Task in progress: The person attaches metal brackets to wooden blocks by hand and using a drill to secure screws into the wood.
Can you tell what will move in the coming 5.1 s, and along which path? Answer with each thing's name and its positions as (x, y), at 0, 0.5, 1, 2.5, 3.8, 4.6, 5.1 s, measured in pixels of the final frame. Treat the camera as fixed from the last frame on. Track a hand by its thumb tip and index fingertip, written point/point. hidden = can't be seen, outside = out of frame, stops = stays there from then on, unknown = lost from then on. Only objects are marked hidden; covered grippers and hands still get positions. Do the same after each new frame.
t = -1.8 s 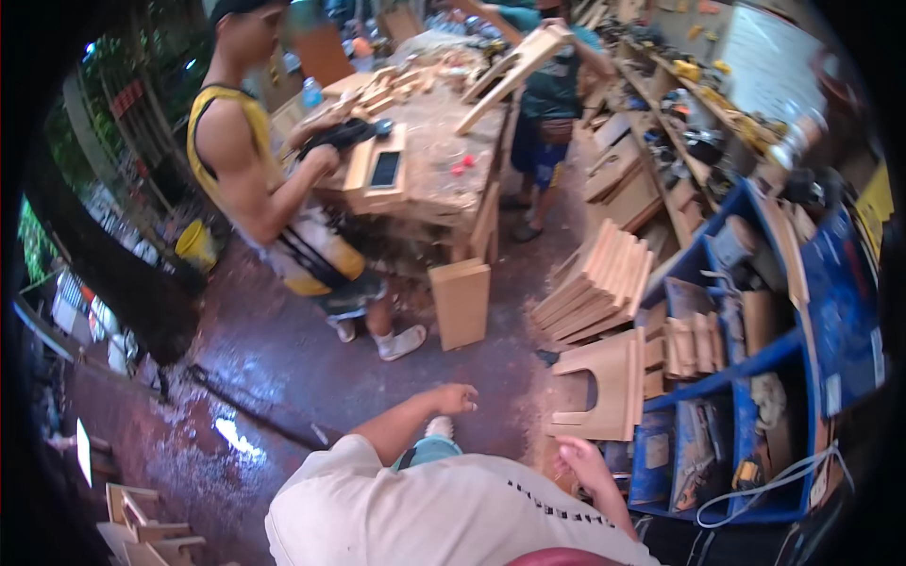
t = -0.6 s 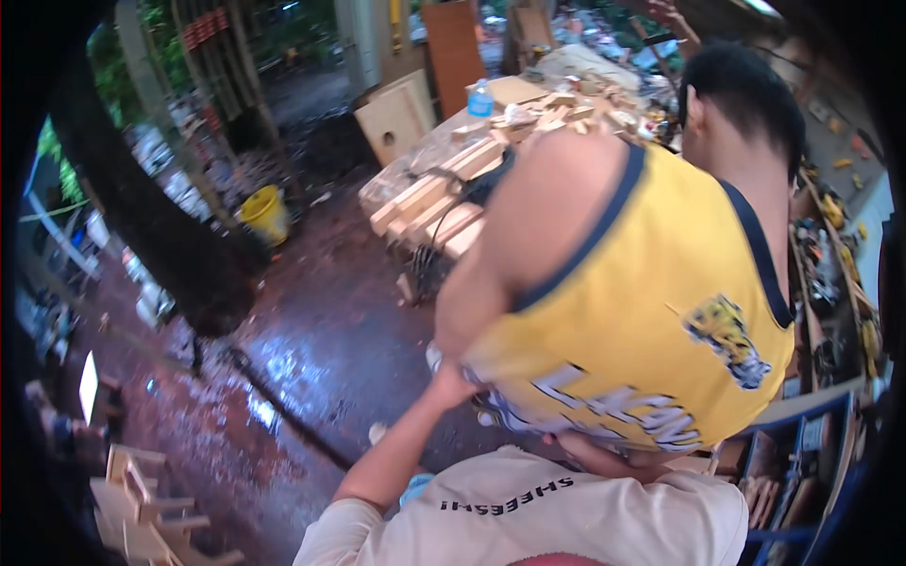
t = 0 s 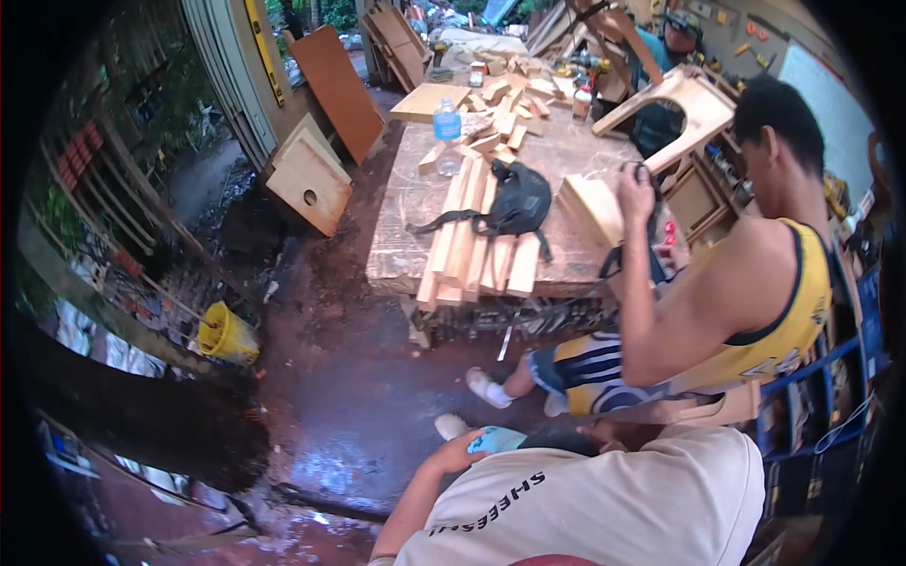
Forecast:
angle-cut wooden block: hidden hidden hidden (553, 99) (553, 99) (551, 96) (538, 85)
left hand: (487, 451)/(482, 427) (296, 452)/(295, 452) (291, 281)/(294, 285) (427, 75)/(432, 73) (498, 63)/(503, 60) (536, 94)/(550, 93) (529, 78)/(536, 80)
right hand: (576, 428)/(586, 436) (309, 356)/(309, 353) (349, 213)/(355, 220) (437, 79)/(439, 80) (424, 81)/(421, 81) (443, 68)/(450, 69) (443, 69)/(451, 69)

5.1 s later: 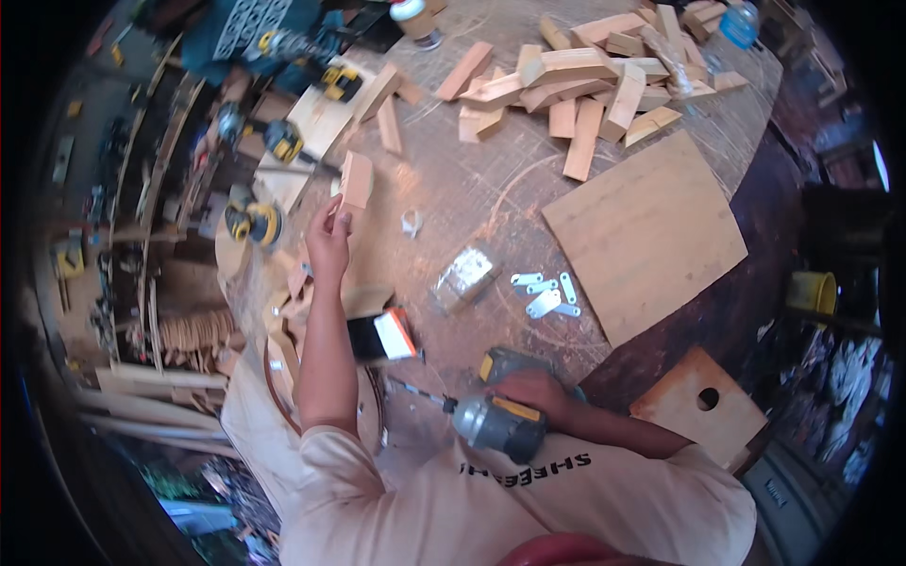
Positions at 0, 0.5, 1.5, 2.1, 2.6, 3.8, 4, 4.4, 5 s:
grey and yellow cordless drill: (500, 415) (516, 385) (504, 391) (504, 404) stops
angle-cut wooden block: (355, 181) (402, 422) (453, 434) (453, 434) (453, 421) (440, 411) (425, 409) stops
small flat metal bracket: hidden hidden hidden hidden (516, 267) (514, 458) (473, 456) (441, 446) (396, 447)
left hand: (346, 212)/(341, 196) (400, 453)/(393, 439) (454, 351)/(443, 326) (402, 428)/(383, 412) (461, 418)/(437, 397) (452, 417)/(444, 398) (462, 454)/(477, 437) (441, 433)/(451, 432) (393, 447)/(404, 435)
right hand: (505, 409)/(491, 388) (513, 372)/(513, 349) (504, 372)/(510, 340) (547, 306)/(541, 294) (516, 261)/(513, 256) (516, 452)/(517, 443) (474, 456)/(475, 447) (442, 449)/(436, 445) (402, 455)/(396, 450)

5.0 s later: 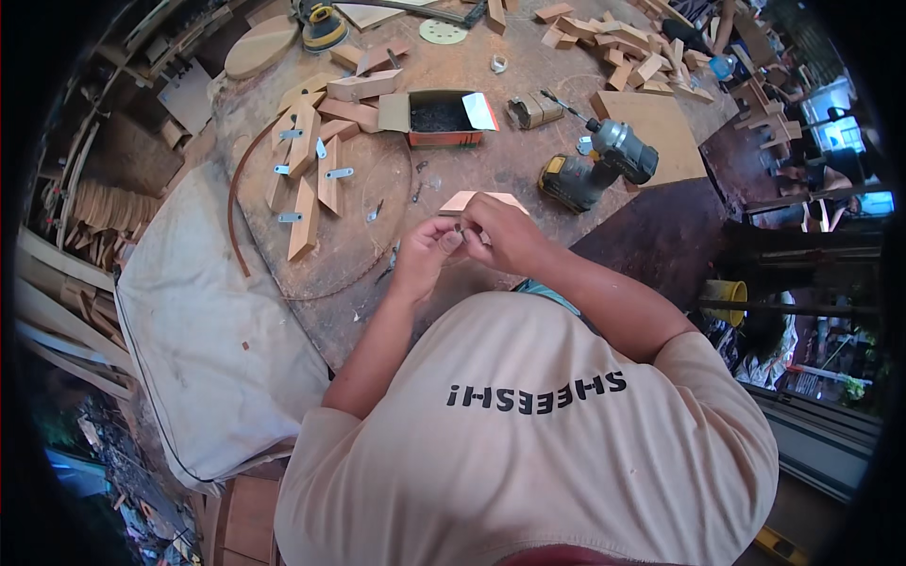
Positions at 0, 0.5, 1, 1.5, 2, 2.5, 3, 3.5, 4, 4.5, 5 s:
angle-cut wooden block: (481, 202) (481, 202) (481, 202) (481, 202) (493, 202) (492, 220) (493, 222) (492, 221) (490, 202) (483, 191) (488, 193)
small flat metal bracket: (459, 229) (477, 212) (405, 189) (429, 207) (508, 226) (516, 231) (505, 227) (509, 226) (529, 222) (502, 199) (515, 197)
small flat metal bracket: hidden (513, 241) (470, 264) (454, 297) stops
left hand: (456, 229)/(462, 225) (459, 200)/(476, 199) (394, 182)/(402, 177) (431, 210)/(430, 195) (470, 218)/(468, 189) (481, 238)/(480, 207) (484, 241)/(478, 212) (483, 240)/(475, 209) (479, 225)/(471, 194) (471, 210)/(462, 180) (475, 211)/(467, 184)
right hand: (468, 236)/(471, 222) (501, 239)/(502, 226) (483, 263)/(479, 254) (473, 261)/(463, 256) (504, 217)/(495, 225) (504, 228)/(499, 234) (494, 224)/(495, 229) (495, 224)/(499, 230) (522, 219)/(522, 221) (487, 197)/(491, 203) (504, 203)/(507, 206)

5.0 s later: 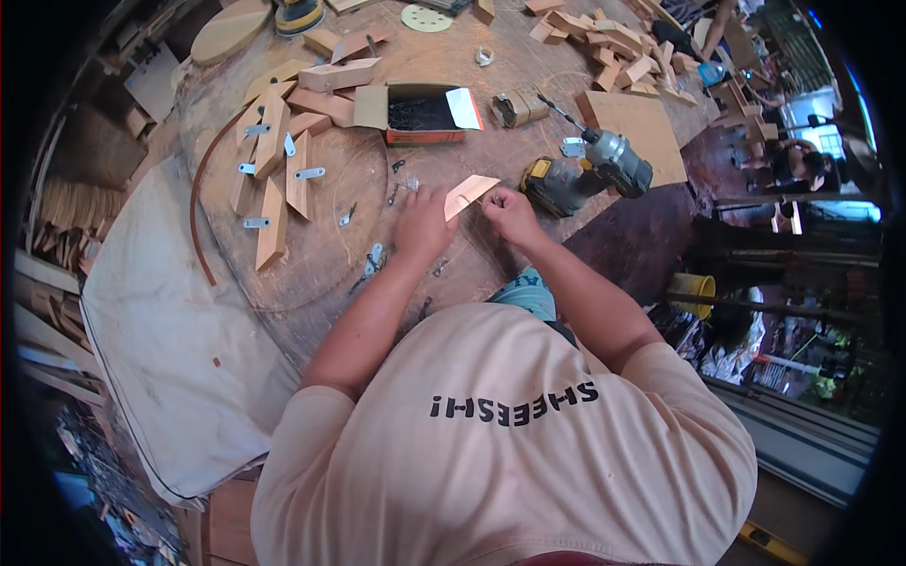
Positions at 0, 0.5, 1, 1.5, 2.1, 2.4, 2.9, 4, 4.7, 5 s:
grey and yellow cordless drill: (592, 171) (592, 171) (592, 171) (592, 171) (592, 171) (592, 171) (592, 171) (565, 215) (536, 232) (529, 198)
angle-cut wooden block: (467, 195) (466, 192) (463, 197) (443, 204) (440, 207) (440, 205) (439, 212) (439, 212) (439, 212) (444, 201)
small flat metal bracket: (494, 200) (488, 197) (503, 198) (509, 229) (444, 217) stops
small black screw: hidden hidden hidden hidden hidden hidden hidden (402, 165) (433, 208) (442, 209)
left hand: (452, 214)/(444, 184) (451, 214)/(444, 184) (444, 218)/(441, 188) (427, 225)/(417, 190) (430, 228)/(424, 195) (430, 228)/(425, 194) (434, 169)/(430, 161) (407, 159)/(411, 155) (425, 207)/(431, 203) (432, 209)/(442, 197)
right hand: (483, 205)/(486, 209) (475, 200)/(481, 197) (495, 203)/(498, 199) (503, 234)/(507, 218) (452, 224)/(449, 223) (446, 214)/(448, 216) (457, 214)/(464, 223) (552, 236)/(549, 208) (536, 255)/(523, 218) (530, 222)/(519, 190)

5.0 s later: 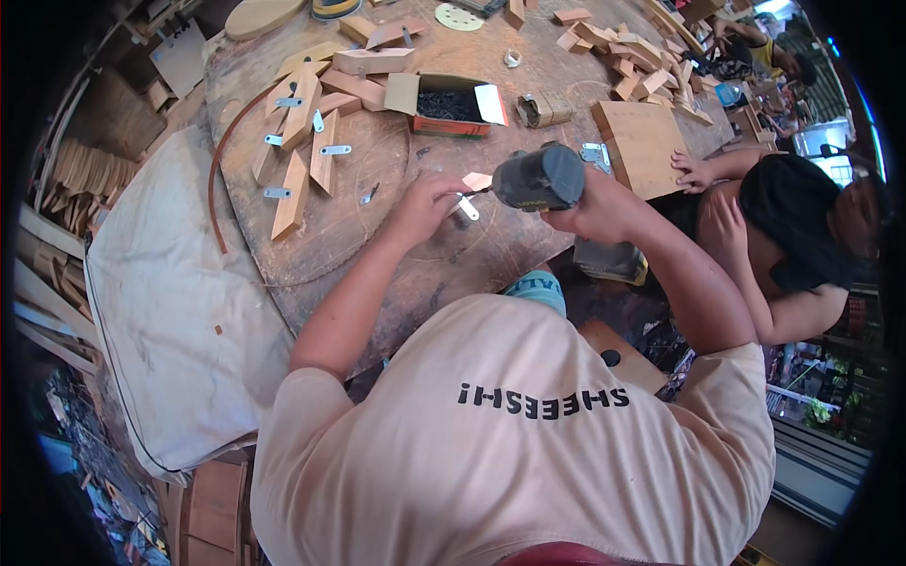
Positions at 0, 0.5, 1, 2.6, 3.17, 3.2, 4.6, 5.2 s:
grey and yellow cordless drill: (552, 187) (533, 173) (527, 172) (534, 185) (521, 175) (520, 175) (501, 162) (500, 165)
angle-cut wooden block: (466, 190) (460, 190) (461, 190) (463, 197) (453, 195) stops
small black screw: (464, 195) (461, 196) (460, 196) (459, 195) (459, 191) (458, 189) (449, 191) (446, 192)
left hand: (453, 197)/(464, 186) (449, 200)/(466, 185) (448, 199)/(467, 183) (441, 220)/(445, 189) (438, 215)/(431, 182) (437, 217)/(429, 185) (458, 205)/(465, 221) (458, 208)/(464, 222)
right hand: (551, 212)/(542, 182) (540, 200)/(537, 180) (534, 198)/(530, 177) (547, 209)/(541, 187) (537, 196)/(534, 178) (536, 195)/(534, 179) (517, 187)/(509, 165) (523, 195)/(522, 179)

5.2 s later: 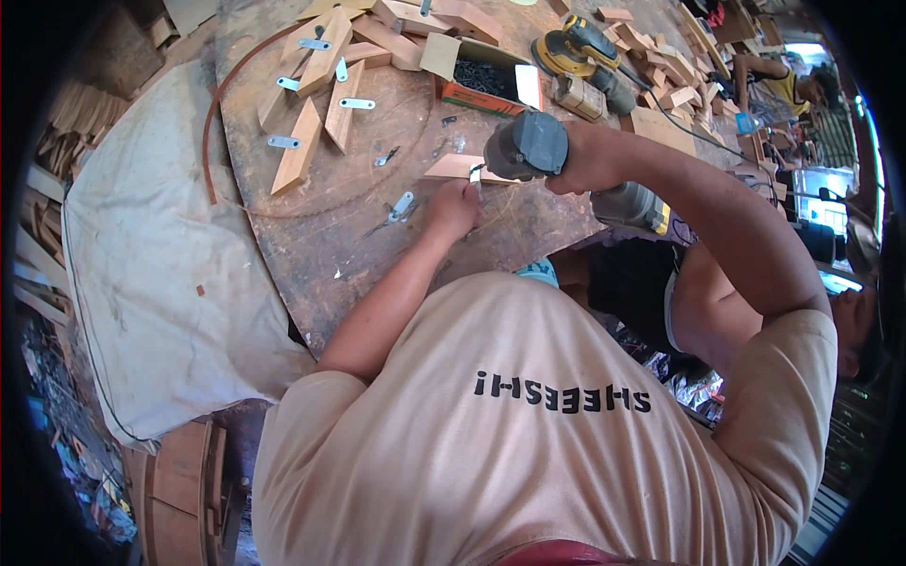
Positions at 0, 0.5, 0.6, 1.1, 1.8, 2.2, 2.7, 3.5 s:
grey and yellow cordless drill: (539, 153) (547, 158) (549, 159) (544, 163) (540, 158) (525, 153) (578, 145) (609, 185)
angle-cut wooden block: (464, 170) (462, 168) (463, 167) (465, 167) (462, 166) (472, 170) (475, 168) outside
small flat metal bracket: (474, 175) (477, 180) (479, 178) (480, 179) (474, 178) (469, 181) (466, 170) outside
left hand: (473, 184)/(476, 199) (473, 187)/(480, 204) (473, 188)/(479, 205) (474, 186)/(481, 201) (472, 185)/(476, 203) (465, 183)/(472, 200) (462, 175)/(471, 182) outside
right hand: (557, 188)/(556, 170) (560, 187)/(546, 156) (562, 189)/(550, 158) (561, 186)/(553, 164) (554, 184)/(543, 160) (545, 179)/(544, 171) (575, 173)/(572, 127) (591, 180)/(606, 169)

